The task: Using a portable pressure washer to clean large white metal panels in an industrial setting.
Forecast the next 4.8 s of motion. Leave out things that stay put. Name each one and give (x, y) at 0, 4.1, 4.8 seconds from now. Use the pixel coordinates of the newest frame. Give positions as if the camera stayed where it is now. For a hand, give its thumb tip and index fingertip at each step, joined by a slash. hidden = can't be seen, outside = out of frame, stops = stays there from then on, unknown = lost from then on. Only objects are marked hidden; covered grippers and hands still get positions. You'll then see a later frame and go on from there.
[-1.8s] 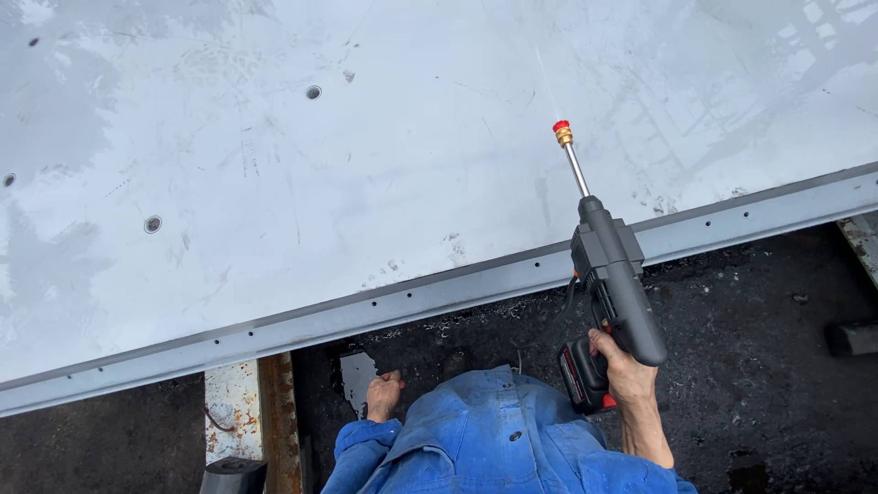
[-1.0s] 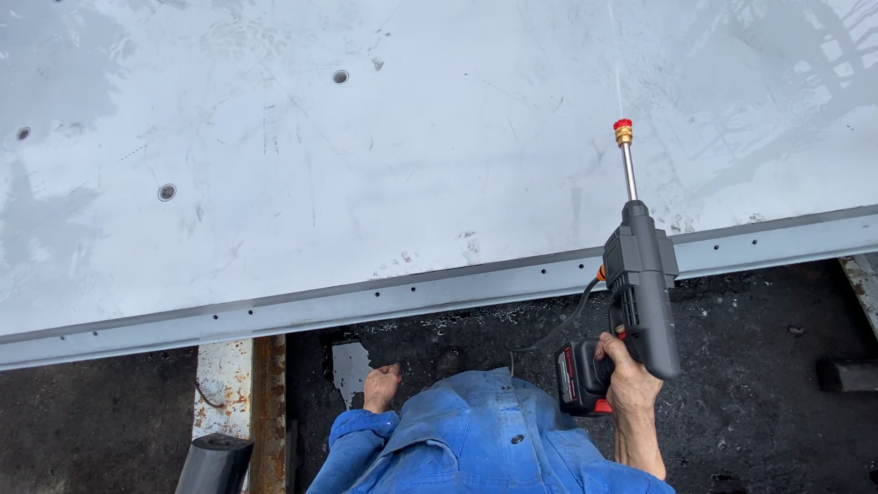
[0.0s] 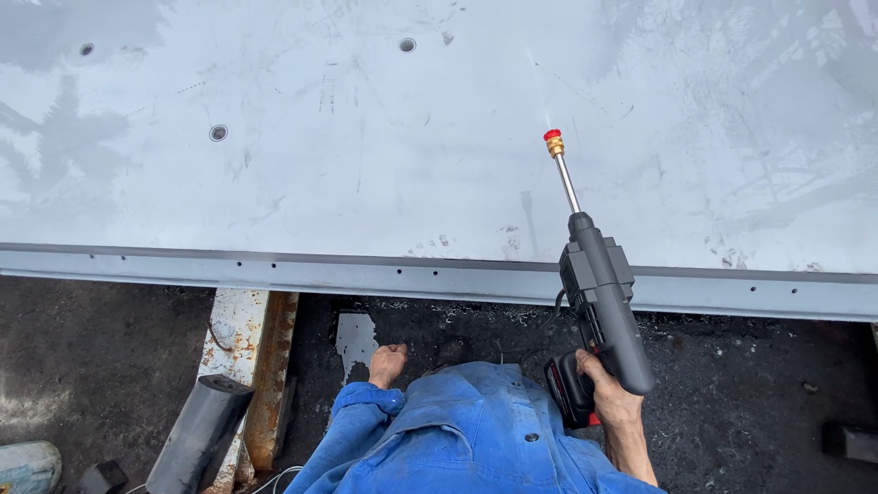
gray cordless pressure washer gun: (597, 281) (803, 379) (505, 376)
left hand: (402, 348)/(404, 356) (387, 205)/(367, 195) (391, 200)/(378, 174)
right hand: (581, 357)/(590, 349) (702, 450)/(692, 447) (448, 436)/(457, 438)

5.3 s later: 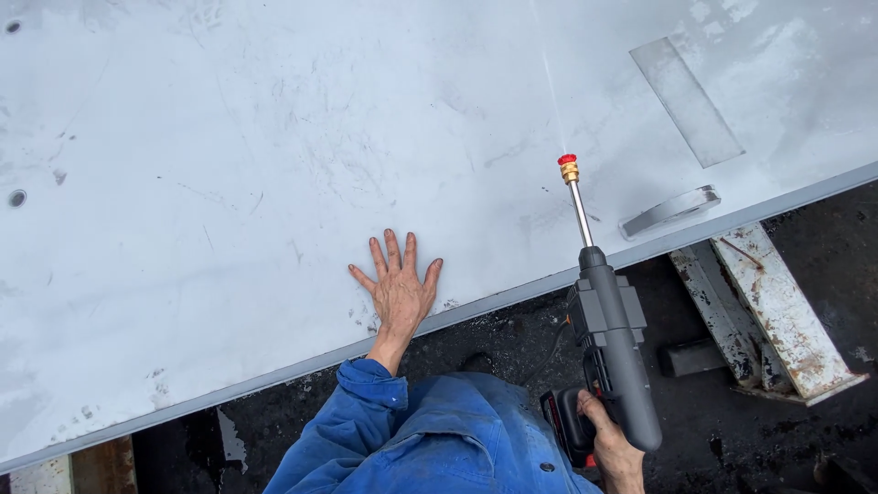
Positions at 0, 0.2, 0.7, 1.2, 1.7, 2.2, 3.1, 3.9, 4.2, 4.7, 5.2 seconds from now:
gray cordless pressure washer gun: (606, 321) (615, 307) (613, 299) (584, 301) (581, 296) (608, 285) (488, 299) (632, 296) (630, 297) (639, 298) (637, 295)
left hand: (442, 263)/(412, 237) (438, 266)/(409, 239) (429, 256)/(400, 232) (427, 256)/(397, 230) (427, 254)/(398, 229) (423, 253)/(395, 227) (409, 252)/(382, 226) (410, 268)/(383, 240) stops
right hand: (585, 398)/(593, 387) (588, 384)/(601, 372) (593, 378)/(605, 369) (581, 388)/(589, 370) (577, 380)/(586, 363) (587, 369)/(599, 356) (519, 377)/(521, 360) (591, 370)/(602, 362) stops

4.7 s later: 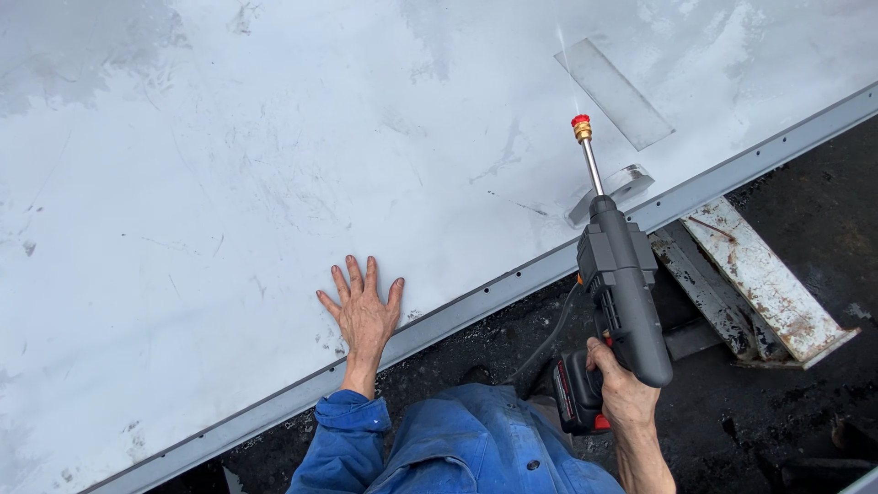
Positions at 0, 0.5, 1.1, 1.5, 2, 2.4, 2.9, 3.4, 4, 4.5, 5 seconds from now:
gray cordless pressure washer gun: (617, 263) (615, 261) (651, 249) (670, 257) (636, 259) (653, 293) (708, 310) (699, 329) (728, 347) (770, 342) (802, 333)
left hand: (402, 284)/(371, 262) (399, 282)/(368, 261) (396, 285)/(365, 264) (388, 286)/(357, 267) (503, 199)/(491, 176) (600, 172)/(574, 148) (572, 165)/(557, 156) (570, 160)/(555, 153) (559, 167)/(546, 163) (551, 172)/(537, 170) (538, 178)/(526, 177)
right hand: (592, 344)/(600, 338) (591, 341)/(598, 336) (618, 328)/(631, 318) (631, 332)/(647, 320) (621, 340)/(632, 331) (625, 371)/(633, 365) (658, 373)/(673, 370) (650, 390)/(661, 388) (668, 396)/(674, 403) (698, 387)/(711, 392) (726, 372)/(738, 376)

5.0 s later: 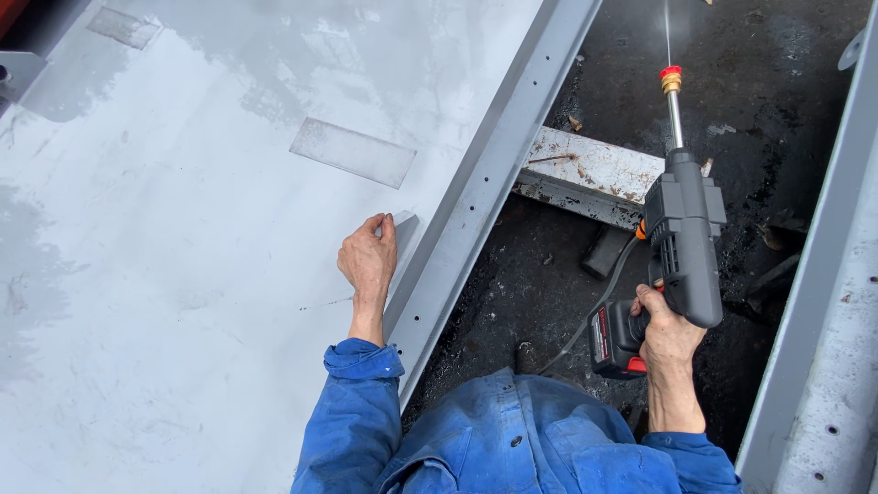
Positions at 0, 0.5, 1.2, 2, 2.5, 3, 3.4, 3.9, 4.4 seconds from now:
gray cordless pressure washer gun: (683, 214) (634, 220) (653, 205) (679, 177) (635, 191) (624, 168) (640, 94) (667, 15) outside
left hand: (386, 219)/(383, 220) (385, 218)/(381, 220) (392, 219)/(388, 222) (412, 186)/(408, 186) (410, 137)/(408, 137) (377, 202)/(375, 214) (317, 274)/(317, 293) (301, 308)/(305, 331) (295, 295)/(300, 315)
right hand: (644, 287)/(655, 284) (621, 296)/(630, 293) (642, 282)/(651, 276) (672, 251)/(677, 260) (655, 263)/(662, 261) (641, 238)/(644, 224) (630, 170)/(637, 154) (647, 96)/(658, 86) (649, 65)/(660, 52)

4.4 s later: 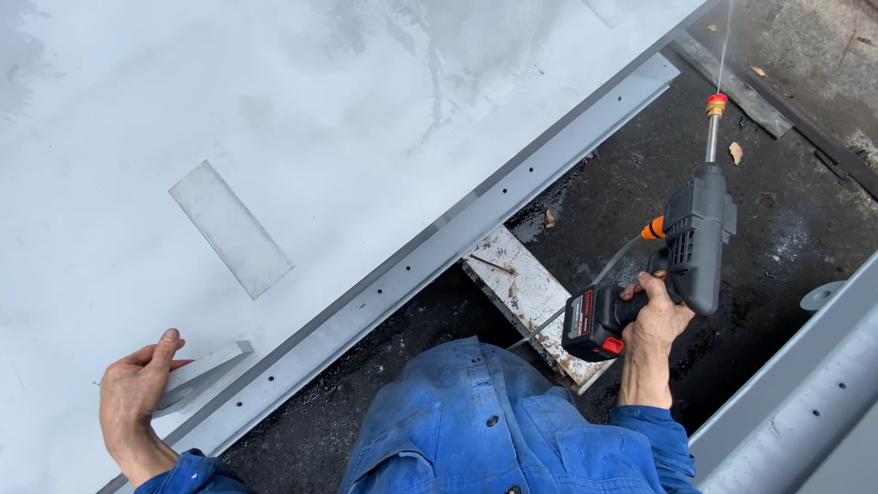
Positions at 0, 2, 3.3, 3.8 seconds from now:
gray cordless pressure washer gun: (698, 220) hidden (507, 284) (478, 285)
left hand: (175, 333)/(173, 353) (218, 272)/(214, 284) (167, 478)/(170, 493) (133, 493)/outside

